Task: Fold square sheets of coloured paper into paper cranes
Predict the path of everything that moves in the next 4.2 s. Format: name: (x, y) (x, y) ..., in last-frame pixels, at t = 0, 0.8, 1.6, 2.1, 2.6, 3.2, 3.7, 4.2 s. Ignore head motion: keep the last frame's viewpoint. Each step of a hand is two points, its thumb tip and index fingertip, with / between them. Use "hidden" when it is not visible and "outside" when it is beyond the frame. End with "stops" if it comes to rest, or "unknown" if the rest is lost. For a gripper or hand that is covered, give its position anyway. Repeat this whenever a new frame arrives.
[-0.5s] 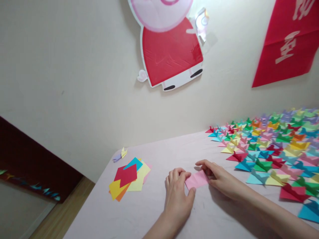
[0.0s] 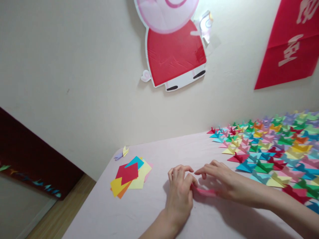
pink origami paper: (204, 191) (207, 198) (201, 188) (200, 185) (194, 169) (193, 161) (193, 163) (189, 167)
left hand: (184, 188)/(196, 186) (194, 200)/(207, 188) (190, 193)/(192, 197) (207, 210)/(206, 200) unknown
right hand: (221, 189)/(198, 181) (206, 187)/(195, 174) (215, 187)/(214, 190) (207, 184)/(212, 185) (202, 169)/(210, 176) (196, 169)/(199, 166) (196, 171)/(197, 173) (198, 171)/(195, 167)

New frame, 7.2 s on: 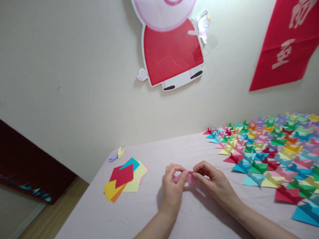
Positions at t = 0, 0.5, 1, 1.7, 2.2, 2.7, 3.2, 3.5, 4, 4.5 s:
pink origami paper: (186, 177) (187, 177) (190, 169) (193, 172) (191, 173) (192, 178) (188, 175) (190, 173) (193, 185) (194, 185)
left hand: (186, 171)/(186, 174) (186, 171)/(186, 175) (189, 171)/(189, 174) (188, 170)/(190, 176) (189, 171)/(192, 175) (188, 171)/(189, 176) (192, 175)/(191, 177) (191, 175)/(193, 179) (188, 188)/(191, 181) (195, 201)/(192, 190)

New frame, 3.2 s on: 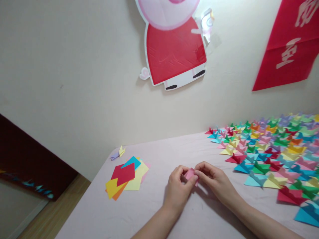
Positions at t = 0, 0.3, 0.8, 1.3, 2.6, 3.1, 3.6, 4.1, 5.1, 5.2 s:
pink origami paper: (190, 175) (192, 173) (194, 184) (196, 185) (197, 184) (194, 184) stops
left hand: (194, 175)/(193, 176) (193, 174)/(194, 178) (190, 187)/(193, 180) (196, 200)/(194, 189) (197, 204)/(193, 190) (198, 205)/(194, 190) (197, 202)/(194, 192) (196, 202)/(192, 194) (192, 193)/(194, 189) (192, 192)/(194, 190)
right hand: (194, 171)/(195, 175) (194, 169)/(195, 173) (194, 173)/(195, 179) (196, 173)/(195, 176) (209, 190)/(194, 176) (198, 184)/(198, 192) (200, 185)/(198, 190) (199, 184)/(200, 189) (196, 181)/(198, 186) (196, 181)/(198, 186)

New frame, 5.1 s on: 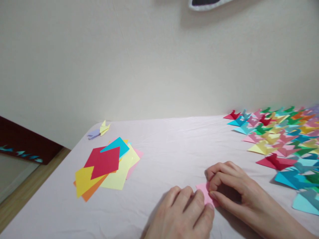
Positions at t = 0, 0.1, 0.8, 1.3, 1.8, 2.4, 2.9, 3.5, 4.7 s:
left hand: (206, 213)/(208, 205) (205, 211)/(208, 205) (205, 217)/(208, 204) (205, 214)/(208, 203) (206, 215)/(205, 207) (206, 217)/(207, 207) (206, 217)/(209, 208) (196, 209)/(199, 199) (200, 211)/(199, 201)
right hand: (210, 189)/(214, 198) (210, 189)/(213, 197) (211, 188)/(213, 197) (215, 194)/(208, 188) (218, 193)/(208, 186) (216, 197)/(206, 182) (223, 180)/(213, 178) (208, 194)/(204, 198) (209, 191)/(202, 201)

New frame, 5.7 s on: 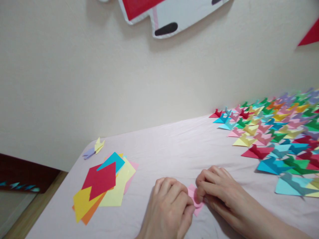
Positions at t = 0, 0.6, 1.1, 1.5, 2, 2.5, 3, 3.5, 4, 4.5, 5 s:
left hand: (189, 201)/(192, 209) (187, 199)/(189, 204) (184, 199)/(189, 203) (185, 200)/(189, 201) (186, 201)/(193, 198) (186, 202)/(192, 199) (185, 203)/(192, 199) (185, 207)/(191, 200) (181, 213)/(191, 195) (179, 207)/(187, 196) (184, 202)/(193, 199)
right hand: (204, 193)/(200, 205) (199, 196)/(200, 206) (199, 193)/(201, 203) (200, 194)/(202, 203) (202, 190)/(199, 200) (206, 194)/(196, 197) (197, 194)/(194, 199) (197, 197)/(194, 199) (213, 197)/(196, 194) (195, 200)/(197, 207) (202, 194)/(198, 202)

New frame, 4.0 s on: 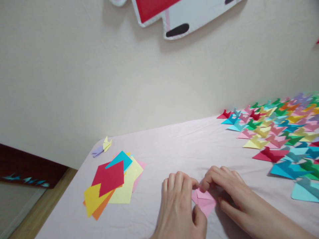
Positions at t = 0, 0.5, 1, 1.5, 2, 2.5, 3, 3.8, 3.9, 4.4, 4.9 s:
pink origami paper: (203, 200) (203, 199) (204, 197) (200, 194) (198, 194) (198, 193) (198, 193) (199, 193) stops
left hand: (190, 213)/(200, 195) (188, 207)/(196, 197) (193, 203)/(203, 200) (196, 211)/(197, 205) (197, 211)/(201, 206) (196, 211)/(200, 204) (197, 209)/(202, 203) (199, 207)/(202, 202) (199, 207)/(202, 202) (198, 208)/(200, 204) (196, 212)/(197, 208)
right hand: (223, 199)/(206, 196) (205, 201)/(207, 208) (212, 195)/(208, 203) (208, 197)/(209, 205) (205, 192)/(208, 200) (205, 188)/(207, 198) (206, 190)/(206, 198) (206, 194)/(206, 196) (206, 194)/(205, 196) (208, 193)/(202, 193) (206, 196)/(203, 192)

